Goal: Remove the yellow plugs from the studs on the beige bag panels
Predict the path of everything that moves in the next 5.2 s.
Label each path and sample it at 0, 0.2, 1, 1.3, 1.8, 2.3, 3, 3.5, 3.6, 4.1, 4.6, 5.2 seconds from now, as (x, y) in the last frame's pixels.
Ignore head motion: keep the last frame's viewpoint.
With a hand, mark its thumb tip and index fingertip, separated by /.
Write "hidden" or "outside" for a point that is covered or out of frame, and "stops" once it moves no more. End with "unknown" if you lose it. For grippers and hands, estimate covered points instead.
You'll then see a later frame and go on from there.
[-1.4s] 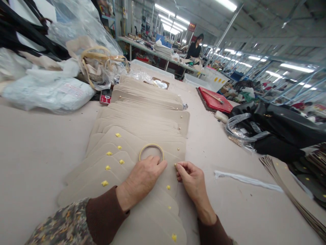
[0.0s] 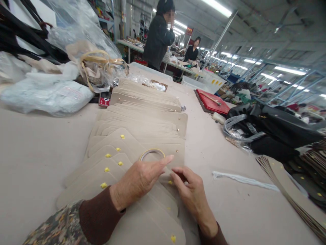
roll of yellow tape: (152, 160) (155, 162) (154, 156) (151, 153) (149, 153) (148, 155) (154, 161) (154, 161) (153, 160) (152, 157) stops
left hand: (163, 171)/(171, 159) (165, 175)/(171, 162) (164, 169)/(163, 173) (159, 165)/(159, 168) (157, 165)/(159, 168) (155, 166)/(157, 169) (164, 173)/(171, 158) (163, 173)/(165, 175) (163, 171)/(163, 176) (159, 170)/(160, 173) stops
right hand: (174, 175)/(171, 174) (172, 174)/(167, 171) (180, 166)/(179, 170) (179, 169)/(177, 174) (180, 170)/(181, 172) (176, 169)/(174, 172) (174, 174)/(170, 169) (172, 174)/(167, 176) (172, 174)/(167, 175) (176, 160)/(174, 163) (175, 161)/(177, 160) (174, 164)/(172, 167)

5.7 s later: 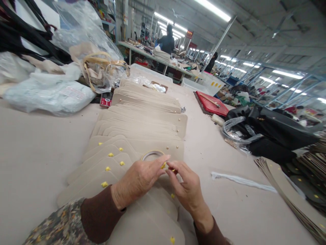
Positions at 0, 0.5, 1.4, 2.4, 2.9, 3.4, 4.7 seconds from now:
roll of yellow tape: (154, 161) (154, 161) (145, 151) (149, 164) (147, 160) (145, 160) (153, 164)
left hand: (164, 171)/(170, 157) (163, 170)/(165, 174) (155, 160)/(157, 163) (160, 175)/(160, 177) (156, 172)/(156, 175) (153, 171)/(155, 175) (162, 176)/(169, 165)
right hand: (172, 171)/(166, 167) (171, 171)/(166, 173) (174, 155)/(171, 156) (169, 176)/(168, 175) (168, 171)/(167, 176) (168, 171)/(170, 169) (169, 175)/(164, 175)

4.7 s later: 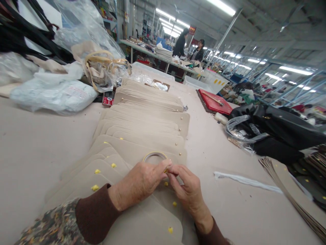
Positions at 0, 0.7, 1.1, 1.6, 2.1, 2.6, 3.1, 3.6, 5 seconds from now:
roll of yellow tape: (155, 163) (155, 161) (150, 159) (149, 159) (152, 162) (152, 158) (158, 164) (160, 169) (151, 156)
left hand: (165, 175)/(172, 164) (163, 171)/(164, 177) (158, 171)/(160, 174) (156, 171)/(160, 173) (157, 174)/(160, 179) (161, 168)/(164, 170) (166, 175)/(172, 169) (166, 178)/(165, 186) (160, 166)/(160, 169)
right hand: (172, 174)/(166, 174) (173, 161)/(174, 164) (169, 162)/(168, 165) (172, 163)/(170, 165) (170, 157)/(172, 162) (173, 166)/(172, 170) (175, 175)/(168, 178) (178, 171)/(179, 176) (178, 173)/(176, 177)

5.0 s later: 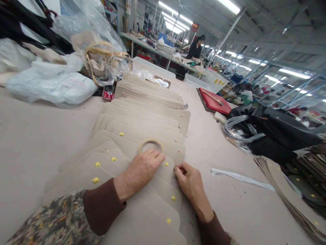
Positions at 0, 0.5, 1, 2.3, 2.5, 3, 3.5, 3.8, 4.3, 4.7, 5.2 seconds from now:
roll of yellow tape: (151, 151) (159, 154) (160, 158) (154, 154) (153, 153) (154, 152) (158, 157) (159, 157) (158, 157) (162, 159) (152, 151)
left hand: (160, 162)/(160, 165) (168, 165)/(169, 168) (168, 172)/(174, 165) (161, 166)/(161, 169) (160, 165)/(161, 169) (161, 163)/(163, 166) (168, 167)/(174, 155) (169, 164)/(170, 165) (168, 163)/(167, 167) (170, 166)/(169, 170) (161, 162)/(162, 165)
right hand: (177, 169)/(174, 172) (178, 176)/(175, 179) (176, 171)/(169, 174) (179, 161)/(179, 161) (179, 164)/(178, 167) (177, 168)/(174, 172) (175, 166)/(170, 164) (176, 165)/(171, 168) (171, 161)/(171, 166) (177, 157)/(178, 161) (173, 161)/(172, 165)

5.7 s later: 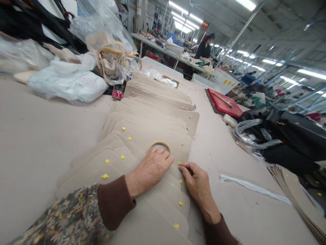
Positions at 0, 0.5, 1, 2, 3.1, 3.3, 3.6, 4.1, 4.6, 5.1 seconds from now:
roll of yellow tape: (159, 152) (160, 151) (166, 157) (161, 149) (158, 150) (159, 148) (156, 145) (165, 158) (165, 158) (160, 151)
left hand: (166, 164)/(168, 166) (169, 162)/(169, 165) (174, 166)/(185, 155) (169, 162)/(169, 165) (165, 163)/(166, 165) (165, 159)/(166, 162) (162, 155)/(164, 158) (172, 168)/(180, 159) (175, 167)/(173, 172) (168, 164)/(167, 167)
right hand: (181, 166)/(180, 168) (179, 163)/(177, 165) (185, 165)/(181, 164) (187, 159)/(184, 161) (182, 157)/(180, 161) (180, 162)/(178, 166) (181, 168)/(178, 177) (181, 169)/(174, 167) (179, 168)/(176, 170) (183, 165)/(182, 170)

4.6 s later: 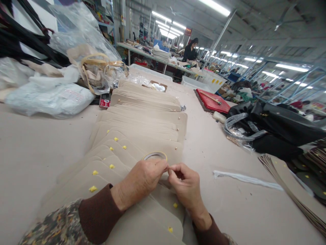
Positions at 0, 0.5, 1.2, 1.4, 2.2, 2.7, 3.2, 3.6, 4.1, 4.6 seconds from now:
roll of yellow tape: (155, 161) (151, 155) (150, 156) (151, 156) (156, 156) (157, 162) (160, 163) (150, 153) stops
left hand: (165, 169)/(165, 175) (160, 167)/(160, 171) (158, 168)/(160, 171) (158, 168)/(159, 171) (162, 168)/(162, 172) (165, 174)/(170, 168) (167, 172)/(168, 179) (159, 166)/(159, 168) stops
right hand: (170, 170)/(167, 173) (175, 167)/(175, 171) (175, 169)/(174, 172) (174, 167)/(172, 171) (181, 175)/(172, 178) (172, 173)/(165, 175) (174, 165)/(174, 168) (176, 160)/(177, 164) (174, 163)/(172, 167) (176, 165)/(173, 168)

